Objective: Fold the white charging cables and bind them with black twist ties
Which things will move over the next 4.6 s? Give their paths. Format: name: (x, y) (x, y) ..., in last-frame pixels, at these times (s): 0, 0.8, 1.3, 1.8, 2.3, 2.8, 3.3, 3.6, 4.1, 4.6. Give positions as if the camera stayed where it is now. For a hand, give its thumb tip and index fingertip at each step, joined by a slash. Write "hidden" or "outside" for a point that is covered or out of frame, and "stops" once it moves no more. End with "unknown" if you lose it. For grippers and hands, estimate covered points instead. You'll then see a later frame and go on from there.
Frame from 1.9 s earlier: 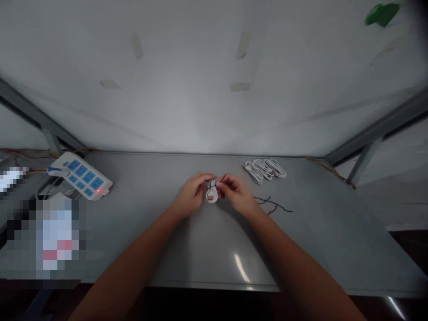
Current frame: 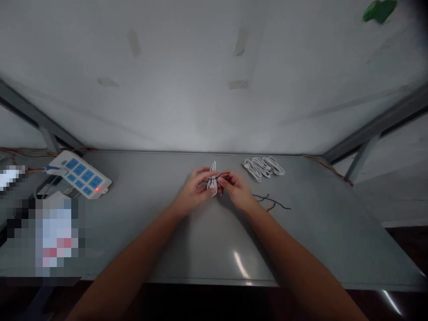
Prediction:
white charging cable: (213, 180) (207, 183) (199, 180) (196, 181) (205, 181) (208, 176) (213, 182) (212, 179) (212, 179) (211, 176)
black twist tie: (219, 176) (215, 181) (228, 165) (260, 189) (255, 193) (255, 193) (255, 193) (255, 193) (255, 193) hidden
white charging cable: (251, 169) (251, 169) (251, 169) (251, 169) (264, 165) (276, 170) stops
bunch of white charging cables: (269, 166) (269, 166) (269, 166) (269, 166) (277, 165) (289, 166) stops
left hand: (216, 190)/(217, 175) (211, 177)/(209, 180) (202, 171)/(202, 173) (202, 172)/(201, 174) (207, 188)/(209, 178) (207, 178)/(207, 173) (209, 174)/(214, 181) (201, 171)/(209, 181) (172, 167)/(170, 161) (180, 166)/(181, 166)
right hand: (218, 178)/(218, 180) (217, 181)/(218, 183) (241, 166)/(241, 168) (259, 185)/(266, 187) (249, 172)/(248, 168) (214, 182)/(215, 190) (215, 182)/(213, 180) (218, 182)/(216, 179) (249, 161)/(250, 163) (238, 169)/(238, 169)

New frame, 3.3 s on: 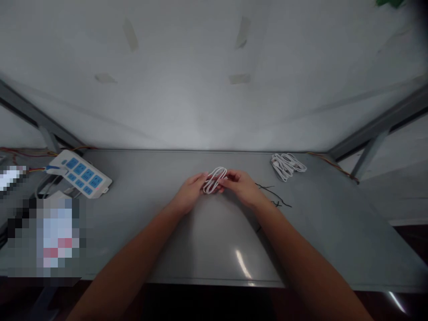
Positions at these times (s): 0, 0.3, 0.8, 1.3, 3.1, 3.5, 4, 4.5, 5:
white charging cable: (215, 180) (214, 178) (214, 177) (212, 175) (210, 172) (214, 172) (211, 171) (213, 167) (214, 167)
left hand: (210, 173)/(216, 179) (202, 169)/(211, 179) (172, 166)/(170, 160) (181, 164)/(182, 165) (169, 156)/(167, 159) (197, 168)/(193, 167) (207, 176)/(205, 175) (208, 177)/(206, 178) (212, 180)/(209, 179)
right hand: (217, 181)/(215, 179) (220, 180)/(217, 177) (251, 159)/(252, 160) (240, 167)/(239, 167) unknown

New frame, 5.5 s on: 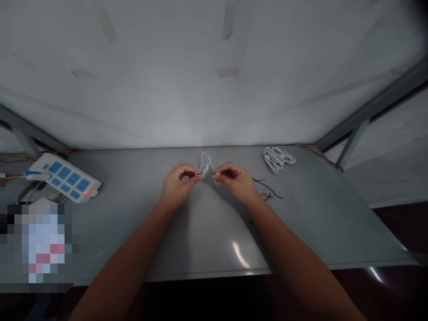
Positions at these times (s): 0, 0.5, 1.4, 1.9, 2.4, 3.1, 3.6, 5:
white charging cable: (205, 163) (209, 166) (207, 185) (209, 188) (212, 178) (209, 178) (211, 173) (205, 172)
black twist tie: hidden hidden hidden hidden hidden (255, 182) (253, 159) (207, 180)
left hand: (204, 175)/(199, 175) (201, 173)/(197, 172) (201, 175)/(203, 176) (208, 183)/(214, 181) (207, 174)/(209, 172) (202, 173)/(207, 176) (204, 172)/(207, 171) (200, 170)/(200, 172)
right hand: (213, 177)/(216, 174) (217, 171)/(221, 169) (211, 185)/(211, 173) (210, 175)/(215, 175) (214, 169)/(219, 169) (265, 180)/(267, 182) (256, 164)/(256, 167) (210, 181)/(208, 179)

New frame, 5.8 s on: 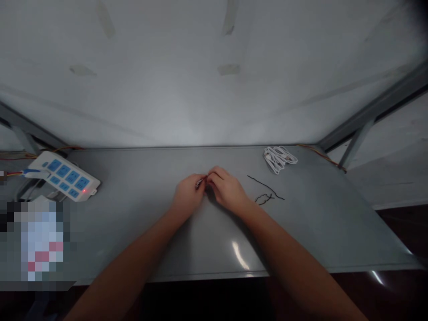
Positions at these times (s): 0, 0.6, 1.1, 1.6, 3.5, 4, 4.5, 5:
left hand: (205, 181)/(211, 180) (209, 182)/(212, 181) (206, 178)/(208, 181) (209, 177)/(212, 176) (210, 179)/(209, 181) (209, 183)/(212, 183) (201, 171)/(210, 187) (212, 183)/(212, 182)
right hand: (210, 182)/(206, 186) (211, 182)/(206, 185) (214, 181)/(208, 184) (216, 179)/(212, 182) (217, 180)/(209, 182) (214, 179)/(215, 182) stops

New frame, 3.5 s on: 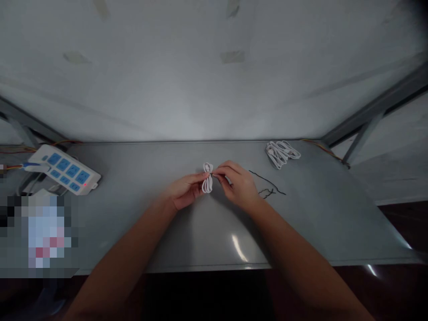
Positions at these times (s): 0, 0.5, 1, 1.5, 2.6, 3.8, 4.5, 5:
left hand: (211, 173)/(210, 175) (210, 178)/(213, 177) (202, 165)/(211, 182) (213, 177)/(213, 177) (193, 172)/(192, 157) unknown
right hand: (218, 175)/(210, 176) (215, 173)/(216, 177) (217, 178)/(215, 182) (216, 177)/(215, 179) (218, 173)/(220, 158) stops

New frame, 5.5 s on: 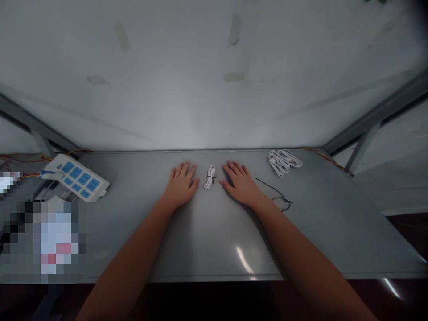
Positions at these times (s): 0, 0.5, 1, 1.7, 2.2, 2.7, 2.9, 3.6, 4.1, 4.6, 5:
white charging cable: (210, 177) (210, 177) (192, 164) (152, 166) (156, 168) stops
white charging cable: (277, 163) (277, 163) (272, 160) (251, 164) (220, 174) (216, 178) (214, 179) (210, 189) stops
left hand: (197, 179)/(195, 166) (197, 178)/(194, 162) (199, 182)/(202, 172) (169, 175)/(168, 168) (206, 185)/(209, 174) (210, 185)/(213, 185) (211, 187)/(206, 177) (207, 195)/(207, 189) (193, 186)/(198, 179) (185, 184)/(191, 176) (180, 184)/(185, 176)
right hand: (221, 181)/(223, 166) (226, 178)/(228, 165) (252, 168)/(259, 164) (258, 167)/(262, 160) (226, 178)/(222, 178) (224, 180)/(216, 176) (222, 178)/(217, 176) (215, 183)/(218, 178) (222, 185)/(223, 179) (218, 179)/(224, 180) (221, 184)/(224, 177)

